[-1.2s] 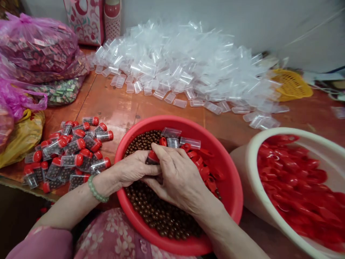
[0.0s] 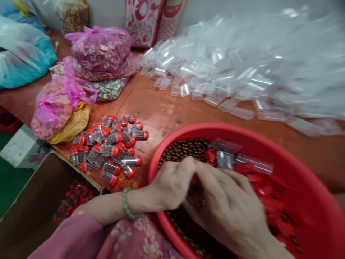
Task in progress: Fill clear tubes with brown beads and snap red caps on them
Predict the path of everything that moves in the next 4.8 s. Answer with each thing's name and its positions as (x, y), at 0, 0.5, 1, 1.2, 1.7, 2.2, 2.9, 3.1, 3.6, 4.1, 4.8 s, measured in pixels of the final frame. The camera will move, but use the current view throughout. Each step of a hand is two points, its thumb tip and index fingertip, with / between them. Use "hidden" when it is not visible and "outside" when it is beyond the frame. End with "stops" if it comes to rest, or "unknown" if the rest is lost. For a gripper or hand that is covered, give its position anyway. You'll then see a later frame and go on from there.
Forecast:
clear plastic tube: (195, 191) (89, 122) (96, 116) stops
red plastic cap: hidden (95, 120) (100, 112) stops
clear plastic tube: (225, 147) (225, 147) (220, 139) (211, 139) (187, 144) hidden hidden hidden (186, 183) (198, 178) (191, 167)
right hand: (178, 187)/(188, 164) (209, 172)/(204, 167) (221, 143)/(231, 143) (212, 141)/(222, 138) (199, 149)/(192, 149) (181, 165)/(169, 151) (181, 172)/(174, 169) (179, 182)/(171, 179) (199, 184)/(179, 176) (215, 171)/(200, 172) (204, 167)/(201, 164)

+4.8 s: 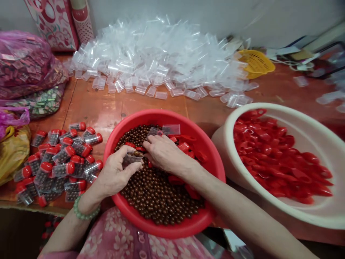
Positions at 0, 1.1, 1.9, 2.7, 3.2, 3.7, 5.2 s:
clear plastic tube: (133, 160) (136, 166) (135, 165) (131, 154) (123, 148) (124, 148) (135, 157)
red plastic cap: hidden hidden hidden (143, 147) (148, 149) (145, 154) (136, 149)
left hand: (141, 162)/(140, 157) (155, 180)/(147, 167) (154, 179)/(145, 168) (148, 159)/(139, 156) (138, 147)/(132, 147) (137, 147)/(133, 147) (143, 161)/(144, 159)
right hand: (147, 152)/(146, 150) (141, 174)/(152, 166) (137, 173)/(149, 167) (149, 126)/(136, 138) (147, 154)/(141, 150) (146, 158)/(137, 155) (139, 155)/(139, 150)

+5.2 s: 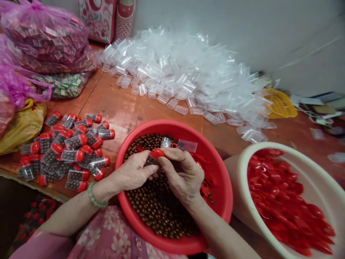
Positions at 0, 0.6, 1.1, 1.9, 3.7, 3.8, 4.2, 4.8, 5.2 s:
clear plastic tube: (152, 160) (149, 160) (150, 164) (153, 162) hidden hidden hidden (49, 131) (49, 131)
red plastic cap: (157, 153) (150, 148) (153, 150) (158, 156) hidden (127, 160) (96, 144) (57, 124) (57, 124)
clear plastic tube: (167, 143) (167, 143) (167, 143) (167, 143) (167, 143) (167, 143) (168, 141) (167, 139) (160, 147)
left hand: (160, 167)/(160, 165) (166, 161)/(162, 161) (153, 144)/(164, 159) (165, 170)/(165, 168) unknown
right hand: (158, 160)/(162, 154) (142, 168)/(150, 141) (141, 168)/(150, 143) (157, 168)/(154, 150) (134, 173)/(132, 155) (134, 176)/(122, 161) (163, 147)/(164, 139) (169, 145)/(164, 135) (150, 149)/(146, 152)

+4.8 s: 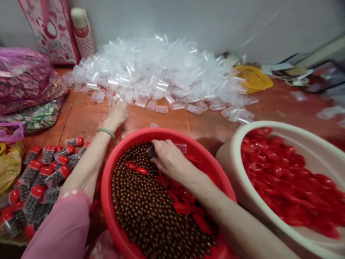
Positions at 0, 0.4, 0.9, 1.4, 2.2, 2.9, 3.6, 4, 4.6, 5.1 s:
clear plastic tube: (151, 151) (146, 165) (135, 190) (142, 197) (126, 194) (131, 193) (134, 194) (153, 198) (154, 203) (147, 190)
red plastic cap: (137, 168) (137, 168) (137, 168) (137, 168) (129, 197) (151, 191) (141, 191) (174, 167) (172, 168) (163, 172)
left hand: (126, 112)/(126, 104) (127, 126)/(131, 126) (127, 166)/(136, 155) (146, 194)/(153, 180) (142, 186)/(138, 176) (146, 189)/(142, 180) (151, 193)/(145, 178) (157, 197)/(161, 185) (157, 194)/(162, 187) (154, 189)/(160, 185)
right hand: (156, 156)/(149, 146) (139, 164)/(136, 168) (137, 197)/(126, 184) (145, 197)/(133, 181) (138, 205)/(133, 199) (153, 205)/(150, 195) (151, 201)/(138, 198) (180, 170)/(171, 158) (172, 176)/(169, 161) (163, 181)/(164, 172)

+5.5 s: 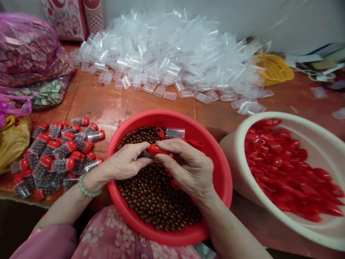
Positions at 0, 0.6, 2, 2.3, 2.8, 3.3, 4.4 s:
clear plastic tube: (147, 154) (142, 151) (132, 152) (123, 150) (119, 166) (104, 195) (45, 141)
red plastic cap: (157, 150) (156, 145) (133, 146) (128, 142) (120, 159) (110, 179) (49, 132)
clear plastic tube: (175, 133) (175, 133) (175, 133) (175, 133) (175, 133) (175, 133) (168, 135)
left hand: (155, 160)/(160, 157) (151, 157)/(157, 151) (148, 158)/(153, 154) (152, 155)/(149, 153) (143, 139)/(151, 158) unknown
right hand: (156, 154)/(155, 149) (160, 147)/(161, 139) (149, 152)/(149, 149) (132, 165)/(142, 138) (135, 163)/(138, 141) (132, 177)/(130, 160) (170, 138)/(171, 137)

